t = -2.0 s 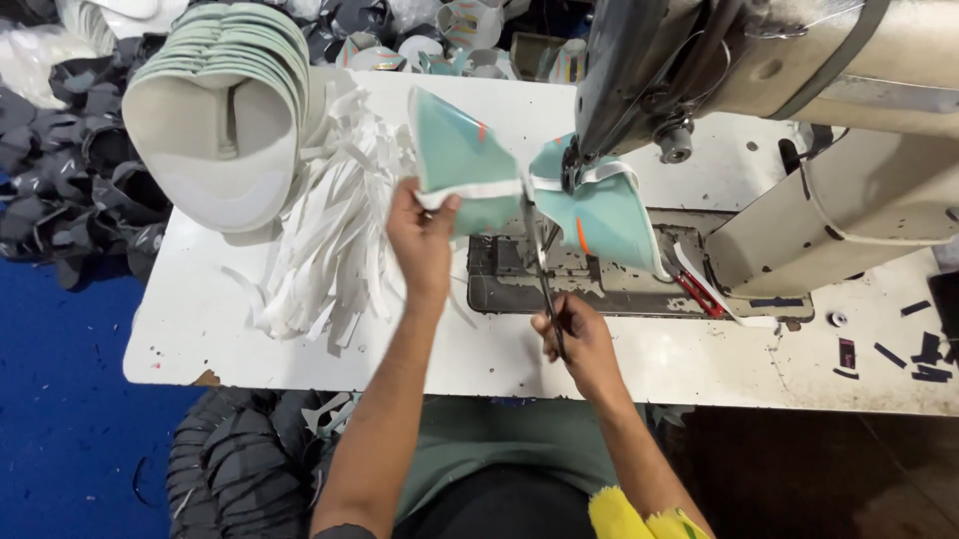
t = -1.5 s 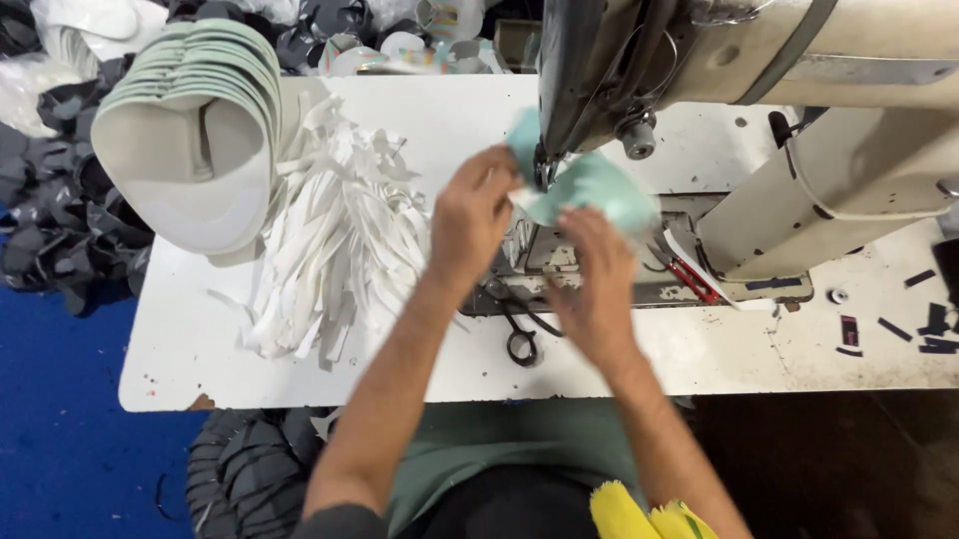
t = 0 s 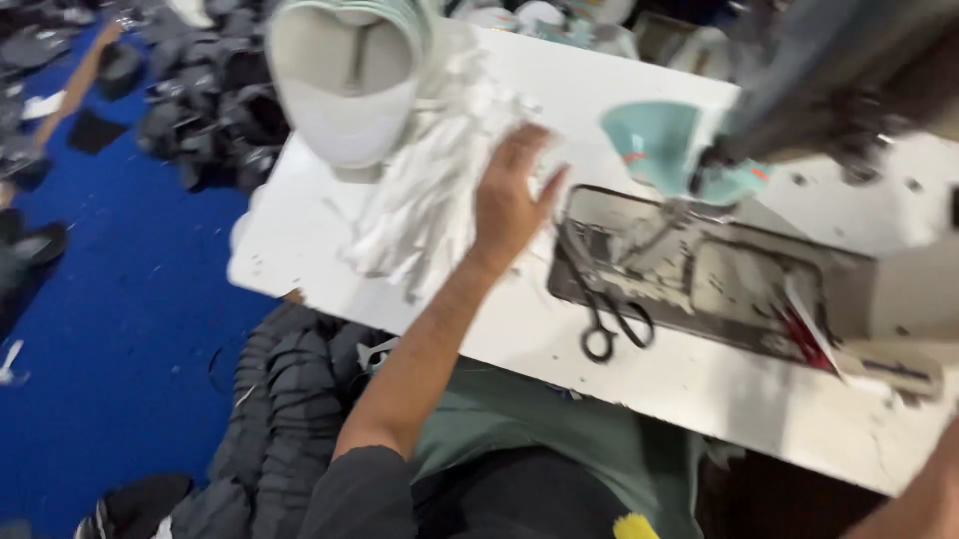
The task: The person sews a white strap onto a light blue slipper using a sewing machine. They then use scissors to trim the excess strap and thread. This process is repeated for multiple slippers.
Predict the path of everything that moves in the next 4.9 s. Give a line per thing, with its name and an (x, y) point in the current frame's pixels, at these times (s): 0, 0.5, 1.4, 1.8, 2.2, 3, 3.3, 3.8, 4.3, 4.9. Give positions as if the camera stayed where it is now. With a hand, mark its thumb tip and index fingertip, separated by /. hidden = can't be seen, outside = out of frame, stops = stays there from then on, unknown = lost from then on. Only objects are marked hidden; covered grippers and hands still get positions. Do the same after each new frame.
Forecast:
light blue slipper upper: (345, 82) (329, 87) (611, 395) (601, 404) (618, 383) (664, 396) (665, 386) (645, 386) (680, 353) (693, 276)
white strap: hidden hidden hidden (360, 241) (441, 325) (616, 415) (613, 409) (622, 404) (641, 374) (625, 263)
left hand: (563, 171)/(544, 132) (335, 141)/(289, 141) (345, 230)/(340, 236) (352, 235)/(340, 232) (449, 287)/(450, 278) (627, 390)/(620, 387) (628, 375)/(622, 377) (631, 374)/(607, 344) (650, 350)/(636, 341) (650, 217)/(647, 220)
right hand: (914, 348)/outside (762, 381)/(753, 373) (677, 358)/(674, 353) (658, 389)/(655, 374) (653, 372)/(658, 357) (644, 392)/(637, 381) (646, 387)/(637, 385) (641, 400)/(647, 399) (671, 378)/(698, 333) (687, 257)/(700, 233)

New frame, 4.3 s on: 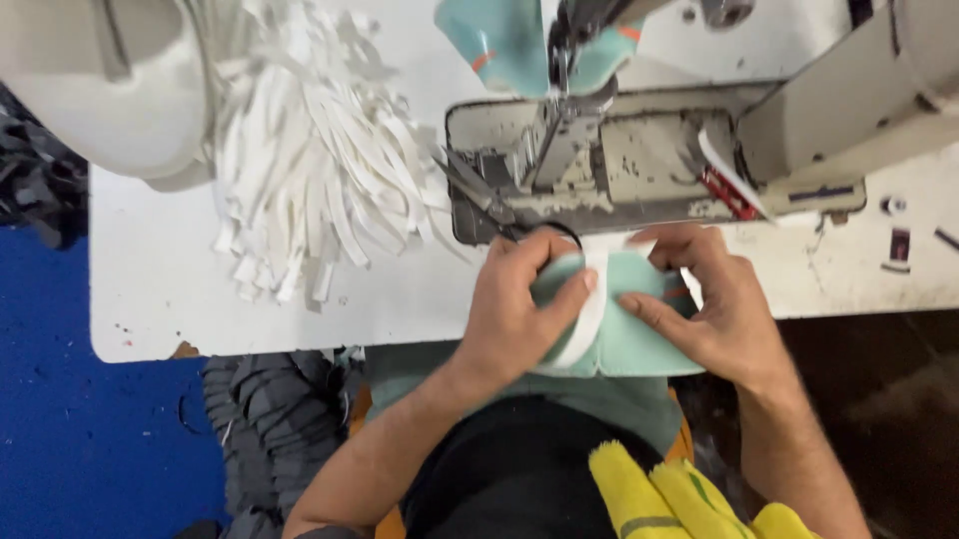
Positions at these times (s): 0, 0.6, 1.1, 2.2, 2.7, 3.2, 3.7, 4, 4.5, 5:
light blue slipper upper: (614, 314) (586, 205) (588, 164) (591, 149) (600, 149) (592, 140) (592, 131) (575, 125) (605, 126) (608, 119)
white strap: (587, 311) (543, 176) (542, 156) (566, 152) (574, 156) (563, 157) (559, 153) (565, 122) (601, 78) (607, 65)
left hand: (592, 282)/(575, 273) (556, 111)/(557, 112) (572, 105)/(549, 84) (548, 127)/(576, 117) (556, 153)/(572, 139) (543, 151)/(571, 128) (546, 154)/(569, 118) (493, 42)/(489, 10) (561, 111)/(568, 115) (563, 111)/(563, 114)
right hand: (623, 301)/(644, 240) (612, 152)/(622, 115) (613, 106)/(617, 69) (624, 93)/(617, 52) (618, 81)/(618, 45) (692, 105)/(691, 76) (590, 200)/(643, 125) (591, 195)/(640, 121) (622, 78)/outside (679, 65)/(702, 17)

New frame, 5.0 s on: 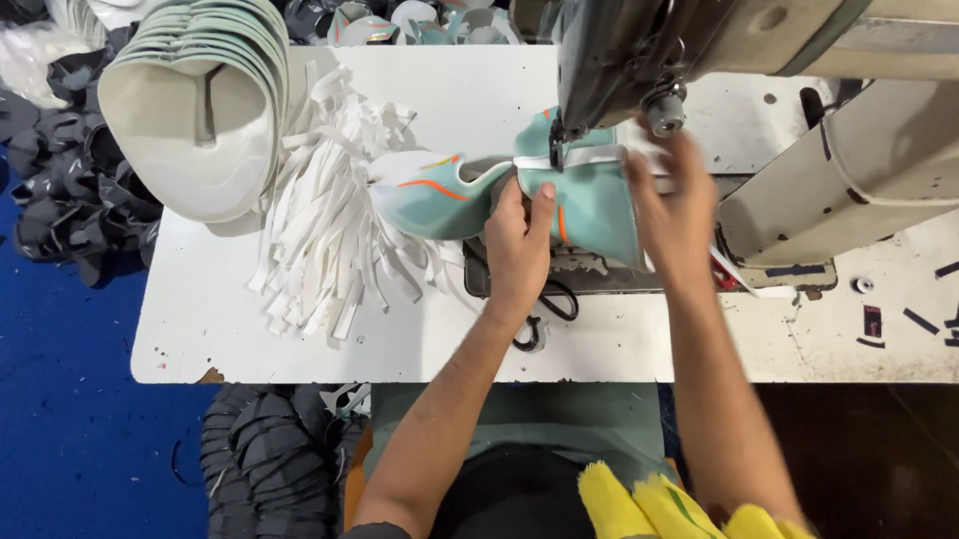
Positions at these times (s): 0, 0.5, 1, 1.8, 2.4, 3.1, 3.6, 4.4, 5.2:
black-handled metal scissors: (541, 304) (536, 310) (534, 313) (521, 285) (514, 273) stops
light blue slipper upper: (437, 195) (437, 195) (441, 157) (441, 12) hidden hidden hidden hidden hidden
light blue slipper upper: (584, 195) (572, 182) (578, 181) (578, 181) (553, 142) (539, 123) (546, 132) stops
light blue slipper upper: (190, 138) (190, 138) (190, 138) (190, 138) (190, 138) (190, 138) (190, 138) (183, 158) (184, 261)
stack of light blue slipper uppers: (195, 105) (195, 105) (195, 105) (195, 105) (195, 105) (195, 105) (195, 105) (211, 102) (187, 189)
white strap: (581, 156) (569, 150) (576, 152) (576, 152) (552, 163) (547, 122) (560, 117) stops
left hand: (547, 184)/(549, 188) (534, 223)/(530, 200) (440, 180)/(409, 152) (477, 114)/(452, 33) (535, 191)/(534, 195) (533, 166)/(530, 161) (352, 151)/(298, 123) (286, 14)/outside (160, 131)/(86, 111)
right hand: (633, 156)/(645, 125) (521, 326)/(533, 292) (554, 377)/(554, 364) (527, 329)/(550, 326) (587, 224)/(569, 187) (883, 177)/(923, 136) unknown

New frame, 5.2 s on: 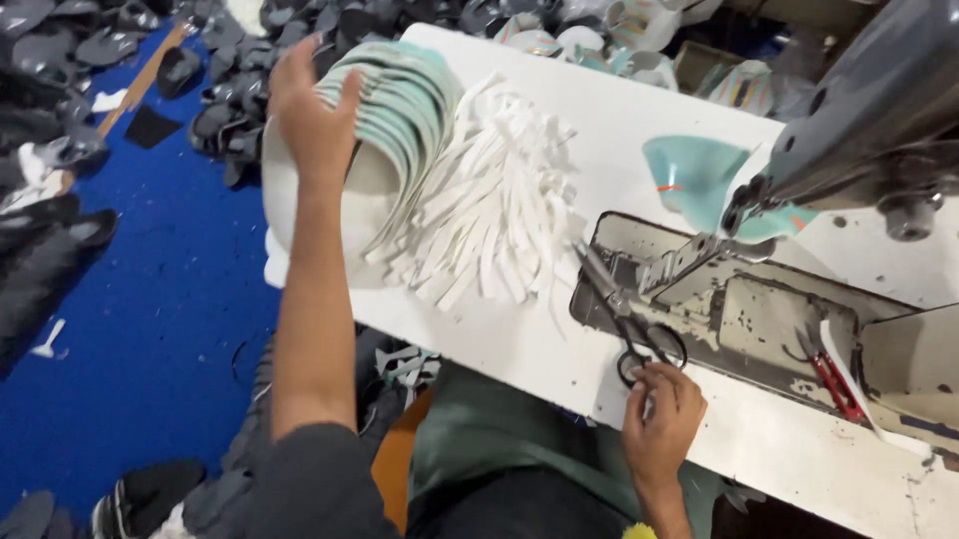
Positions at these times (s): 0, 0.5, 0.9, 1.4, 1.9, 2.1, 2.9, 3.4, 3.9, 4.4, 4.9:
red thread snips: (832, 380) (832, 380) (832, 380) (832, 380) (832, 380) (832, 380) (827, 363) (755, 385) (666, 412) (752, 475) (699, 475)
light blue slipper upper: (337, 202) (331, 198) (284, 265) (684, 440) (681, 426) (692, 427) (697, 334) (688, 343) stops
stack of light blue slipper uppers: (367, 142) (357, 176) stops
white strap: hidden hidden hidden hidden (615, 435) (649, 423) (616, 361) (619, 368) (629, 373) stops
left hand: (362, 86)/(314, 53) (345, 224)/(263, 232) (272, 319)/(238, 271) (477, 302)/(491, 287) (629, 399)/(622, 388) (662, 401)/(651, 388) (607, 331)/(586, 331) (610, 331)/(591, 332) (623, 339)/(604, 337) stops
right hand: (636, 385)/(636, 375) (642, 391)/(636, 383) (631, 392)/(625, 383) (744, 430)/(747, 402) (695, 408)/(696, 398) (701, 406)/(695, 395) (829, 388)/(841, 379) (793, 433)/(773, 425) (665, 425)/(671, 427) (790, 487)/(736, 477) (738, 495)/(696, 473)

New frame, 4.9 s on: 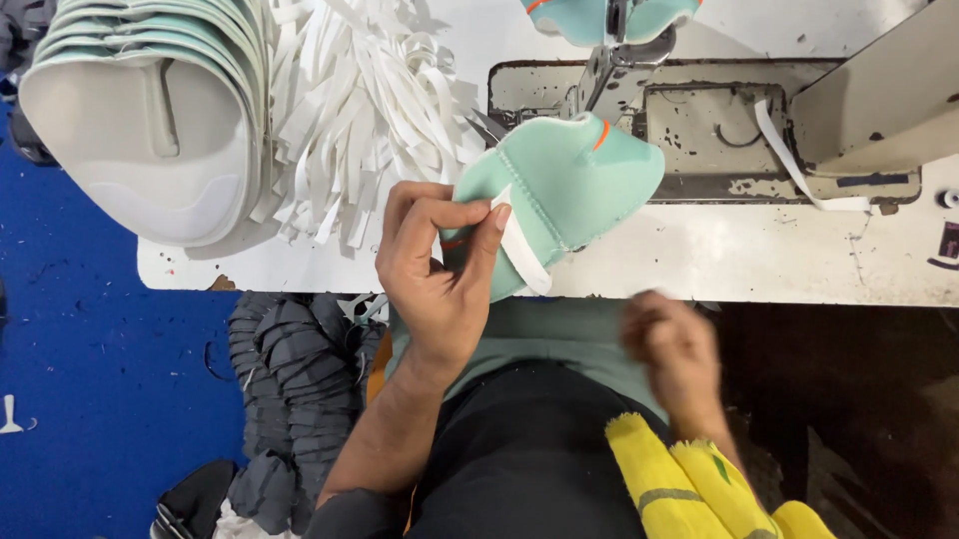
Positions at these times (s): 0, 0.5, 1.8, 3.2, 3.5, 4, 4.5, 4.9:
red thread snips: (645, 319) (596, 336) (740, 218) stops
light blue slipper upper: (554, 192) (564, 199) (646, 289) (632, 320) (633, 312) (646, 174) (643, 146) (633, 123)
white strap: (521, 252) (532, 254) (597, 326) (612, 307) (621, 305) (622, 141) (627, 118) (648, 114)
left hand: (505, 210)/(480, 220) (518, 213)/(493, 217) (610, 277)/(590, 273) (621, 278)/(604, 281) (628, 272)/(600, 260) (629, 83)/(618, 91) (633, 54)/(623, 36) (643, 64)/(604, 24)
right hand: (682, 328)/(643, 316) (610, 317)/(599, 366) (725, 278)/(703, 233) (628, 287)/(630, 287) (635, 285)/(640, 281) (674, 127)/(709, 67) (680, 78)/(703, 31) (685, 47)/outside

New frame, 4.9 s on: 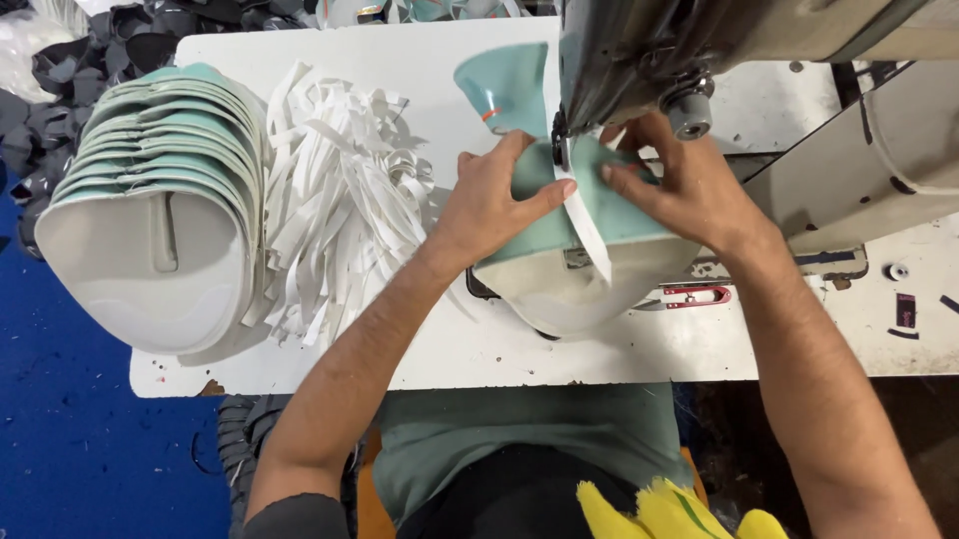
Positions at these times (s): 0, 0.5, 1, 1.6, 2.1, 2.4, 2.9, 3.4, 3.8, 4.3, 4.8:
black-handled metal scissors: (537, 334) (537, 334) (537, 334) (537, 334) (537, 334) (468, 269) (535, 302) (524, 314) (509, 285) (521, 310) (521, 310)
light blue slipper upper: (517, 90) (517, 90) (517, 90) (517, 90) (517, 90) (517, 90) (453, 141) (424, 159) (402, 172) hidden hidden
light blue slipper upper: (577, 228) (579, 201) (587, 206) (594, 201) (596, 191) (596, 188) (600, 187) (600, 187) (600, 187) (603, 176) (556, 135)
white strap: (551, 82) (551, 82) (551, 82) (551, 82) (551, 82) (551, 82) (446, 178) (413, 208) (387, 218) hidden hidden
white strap: (584, 225) (598, 214) (589, 191) (587, 162) (599, 150) (596, 147) (599, 143) (599, 143) (599, 143) (602, 137) (556, 162)
left hand: (571, 192)/(540, 157) (568, 179)/(530, 133) (571, 182)/(531, 136) (571, 218)/(564, 197) (567, 208)/(555, 202) (569, 219)/(555, 209) (468, 184)/(444, 167) (427, 188)/(413, 187) (414, 198)/(403, 204) (514, 154)/(538, 115) (538, 193)/(539, 201)
right hand: (605, 175)/(616, 139) (659, 169)/(677, 136) (603, 210)/(630, 180) (604, 156)/(625, 103) (682, 244)/(705, 216) (548, 336)/(553, 304) (570, 350)/(574, 331) (528, 345)/(551, 336) (521, 308)/(540, 307) (548, 308)/(548, 272) (596, 232)/(570, 194)

